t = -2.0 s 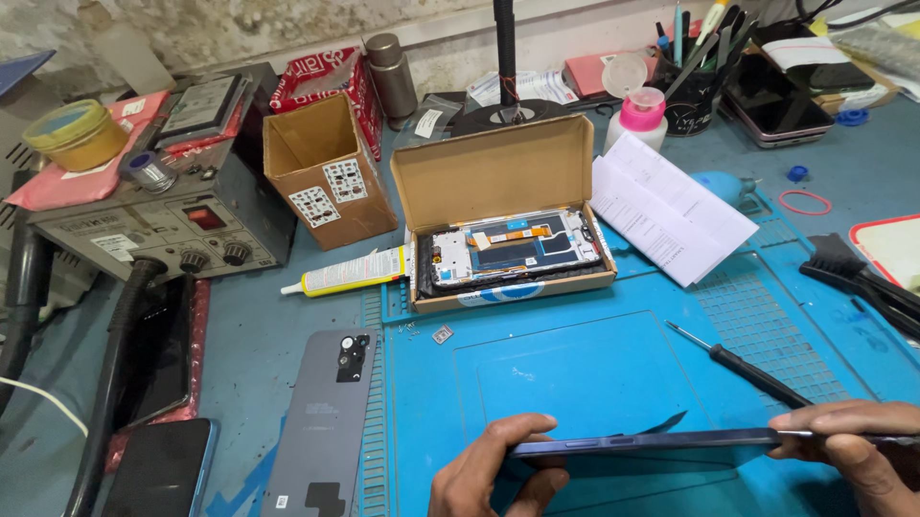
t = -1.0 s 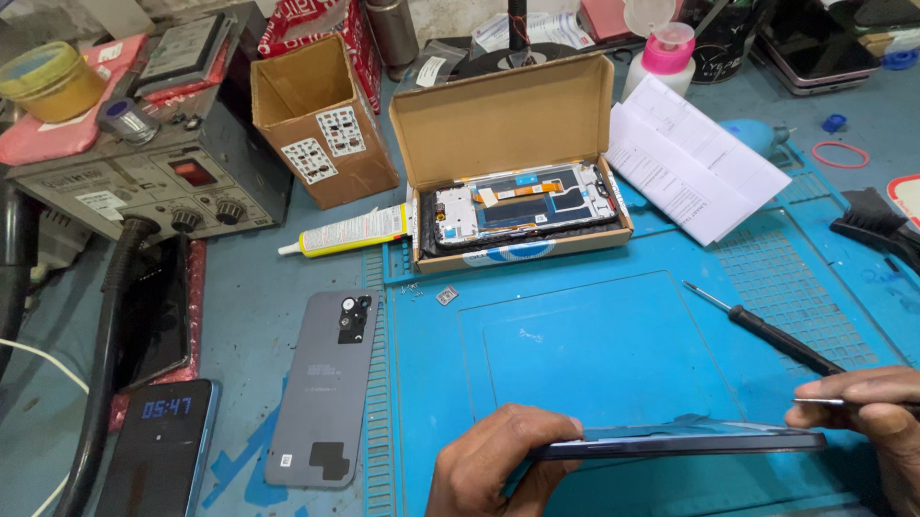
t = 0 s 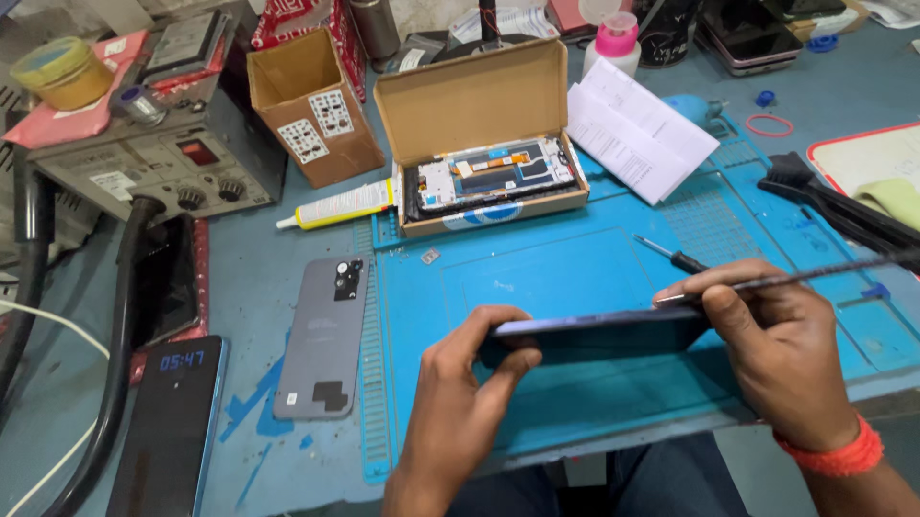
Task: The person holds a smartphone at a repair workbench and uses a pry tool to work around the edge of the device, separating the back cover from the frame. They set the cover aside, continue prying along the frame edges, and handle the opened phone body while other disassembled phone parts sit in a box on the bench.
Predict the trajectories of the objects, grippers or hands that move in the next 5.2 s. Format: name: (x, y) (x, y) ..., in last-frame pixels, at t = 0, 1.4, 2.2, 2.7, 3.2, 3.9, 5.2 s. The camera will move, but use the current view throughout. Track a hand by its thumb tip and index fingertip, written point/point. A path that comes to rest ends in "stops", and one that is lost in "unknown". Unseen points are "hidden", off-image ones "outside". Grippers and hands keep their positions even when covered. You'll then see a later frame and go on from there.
dark blue smartphone body: (601, 330) (575, 306) (632, 326) (669, 331) (652, 319) (610, 348) (654, 325)
thin metal pry tool: (798, 277) (770, 288) (790, 286) (795, 288) (817, 284) stops
left hand: (535, 355)/(522, 324) (529, 325)/(488, 301) (620, 350)/(542, 297) (653, 359)/(625, 303) (647, 345)/(631, 315) (559, 357)/(532, 325) (662, 368)/(626, 333)
right hand: (707, 292)/(692, 292) (658, 287)/(645, 278) (681, 282)/(668, 274) (676, 285)/(664, 275) (732, 263)/(714, 256) (730, 271)/(713, 264) (742, 279)/(735, 283)

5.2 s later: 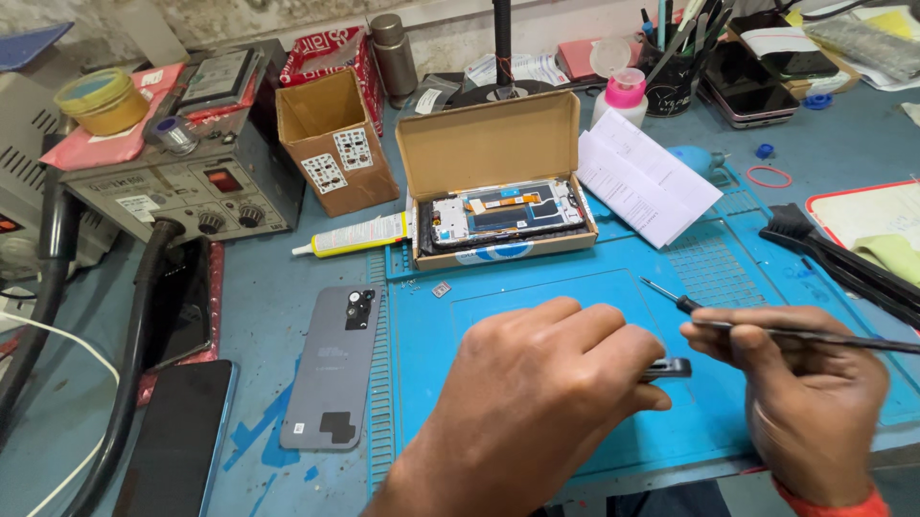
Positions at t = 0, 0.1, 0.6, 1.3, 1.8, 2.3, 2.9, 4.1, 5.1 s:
dark blue smartphone body: (661, 369) (661, 362) (633, 366) (648, 373) (651, 361) (635, 353) (628, 353) (610, 374) (573, 374)
thin metal pry tool: (819, 337) (836, 345) (874, 380) (873, 398) hidden hidden hidden (839, 418) (776, 412)
left hand: (670, 412)/(634, 376) (663, 409)/(638, 369) (685, 405)/(666, 359) (705, 407)/(681, 359) (694, 385)/(678, 345) (688, 371)/(667, 336) (686, 372)/(668, 334) (671, 394)/(639, 359) (600, 319)/(582, 307)
right hand: (745, 324)/(738, 327) (764, 339)/(770, 344) (773, 373)/(799, 353) (775, 388)/(794, 368) (759, 393)/(758, 387) (738, 411)/(757, 376) (734, 414)/(753, 385) (730, 388)/(758, 381) (643, 338)/(676, 334)

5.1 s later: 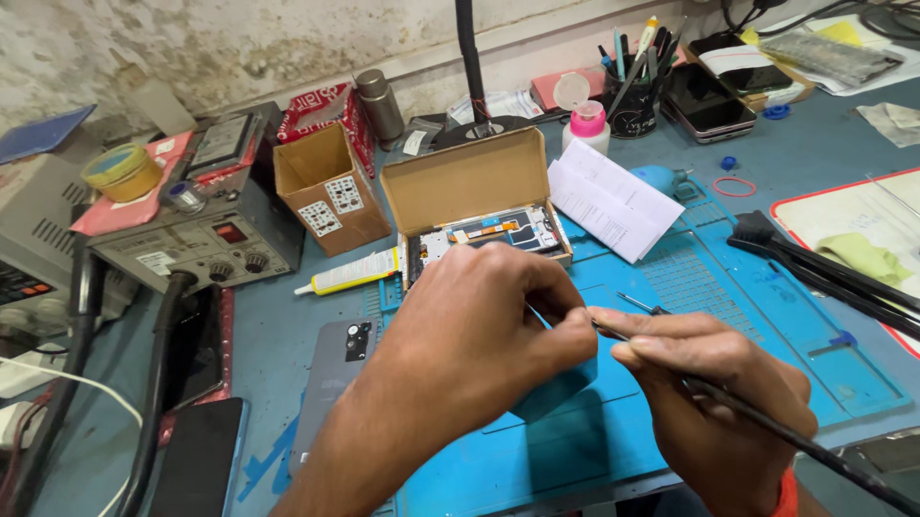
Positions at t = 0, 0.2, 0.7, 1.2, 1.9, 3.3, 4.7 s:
dark blue smartphone body: (553, 388) (540, 379) (519, 374) (519, 369) (525, 367) (516, 366) (507, 369)
thin metal pry tool: hidden hidden hidden (698, 237) (645, 279) (597, 325) (597, 325)
slim black brush: (829, 284) (829, 284) (829, 284) (829, 284) (829, 284) (829, 284) (803, 78)
left hand: (572, 334)/(558, 324) (567, 320)/(545, 311) (518, 331)/(504, 314) (522, 327)/(522, 308) (531, 326)/(516, 313) (509, 322)/(495, 312) (500, 333)/(507, 323)
right hand: (618, 348)/(645, 343) (603, 340)/(623, 334) (578, 342)/(602, 336) (607, 314)/(599, 282) (603, 353)/(590, 310) (637, 376)/(643, 354) (765, 87)/(754, 96)

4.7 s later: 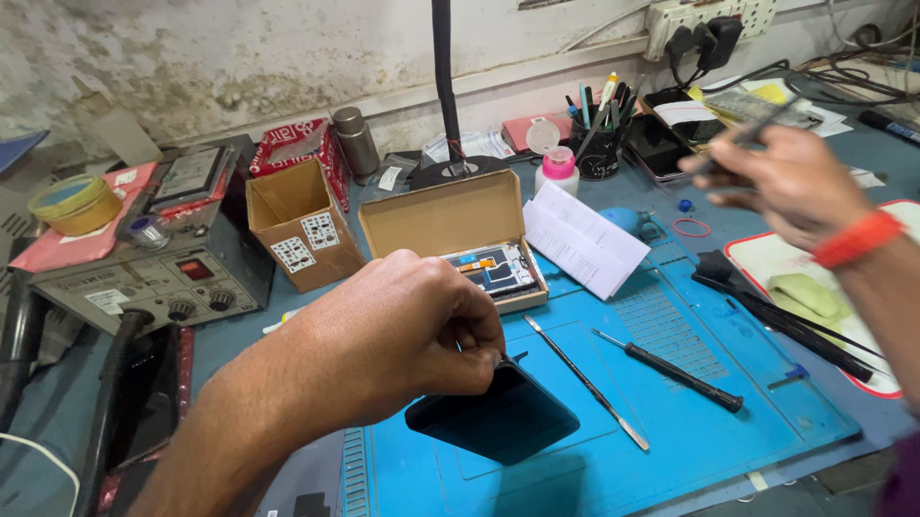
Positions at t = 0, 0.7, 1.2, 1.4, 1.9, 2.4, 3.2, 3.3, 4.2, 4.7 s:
dark blue smartphone body: (492, 411) (504, 403) (532, 361) (535, 357) (527, 360) (511, 365) (481, 393) (487, 394) (498, 371) (496, 371)
slim black brush: (747, 134) (628, 113) (633, 105) (630, 116) (613, 114) (617, 114) (601, 139) (590, 145) (519, 217) (529, 209)
left hand: (484, 374)/(490, 363) (495, 357)/(487, 353) (506, 341)/(484, 331) (508, 339)/(490, 336) (510, 345)/(488, 329) (497, 347)/(489, 342) (439, 327)/(446, 320) (448, 329)/(455, 316) (469, 290)/(476, 288) (468, 289)/(473, 289)
right hand: (714, 138)/(705, 146) (581, 115)/(586, 124) (573, 122)/(585, 125) (575, 127)/(584, 131) (570, 122)/(585, 118) (571, 120)/(582, 124) (580, 115)/(575, 129) (575, 121)/(571, 137) (525, 210)/(526, 222) (533, 209)/(529, 210)

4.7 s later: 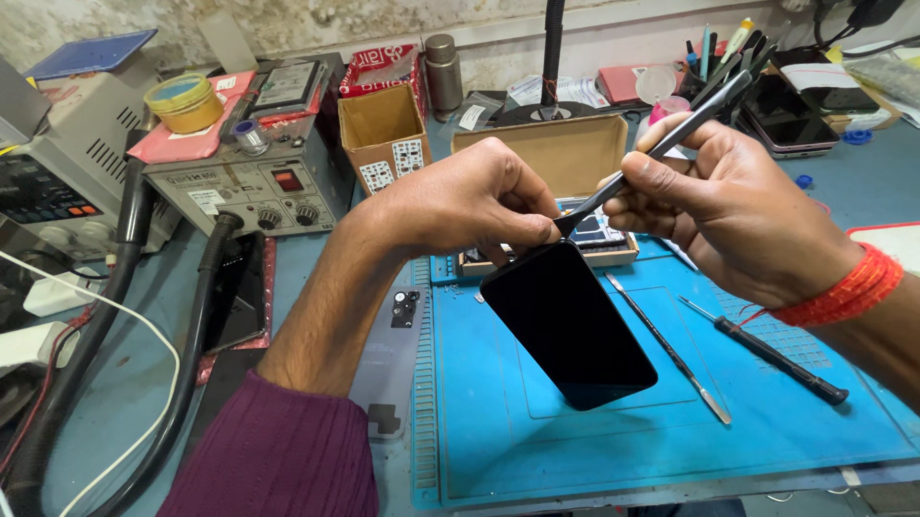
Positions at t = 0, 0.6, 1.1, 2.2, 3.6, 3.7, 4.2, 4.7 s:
slim black brush: (654, 152) (691, 146) (752, 162) (781, 62) (695, 113) (679, 132) (662, 184) (684, 180)
left hand: (552, 237)/(554, 238) (558, 238)/(563, 236) (568, 238)/(578, 240) (584, 262)/(578, 262) (573, 260)/(571, 265) (570, 258)/(571, 260) (573, 251)/(570, 252) (571, 249)/(573, 249)
right hand: (638, 160)/(630, 162) (656, 170)/(666, 155) (681, 203)/(712, 169) (750, 42)/(768, 39) (692, 103)/(692, 113) (675, 123)/(672, 133) (657, 180)/(641, 185) (672, 184)/(667, 177)

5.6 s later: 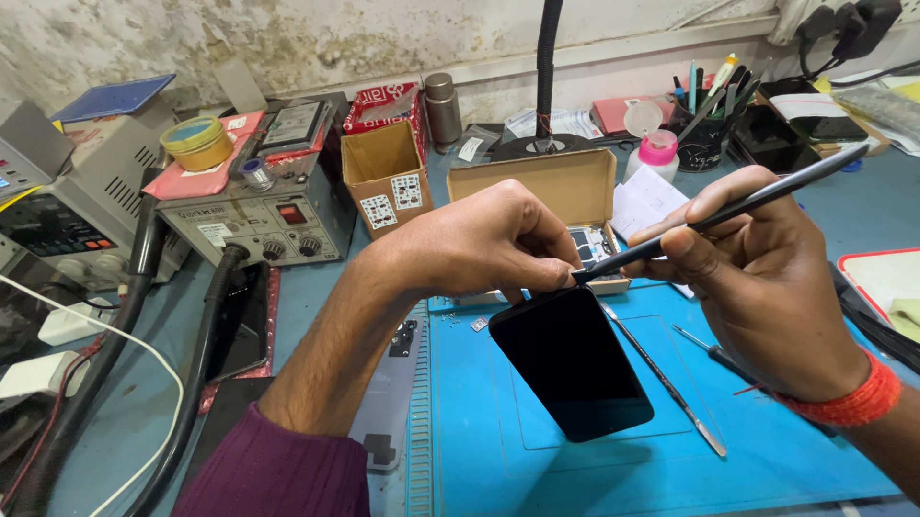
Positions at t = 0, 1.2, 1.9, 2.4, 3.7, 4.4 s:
slim black brush: (716, 215) (736, 222) (737, 222) (785, 198) (723, 122) (734, 106)
left hand: (568, 281)/(573, 280) (579, 287)/(578, 289) (578, 292)/(576, 295) (579, 295)/(577, 296) (561, 316)/(563, 315) (564, 307)/(567, 304)
right hand: (674, 239)/(693, 217) (691, 242)/(705, 223) (695, 241)/(707, 220) (743, 216)/(759, 197) (685, 115)/(702, 113) (683, 113)/(704, 104)

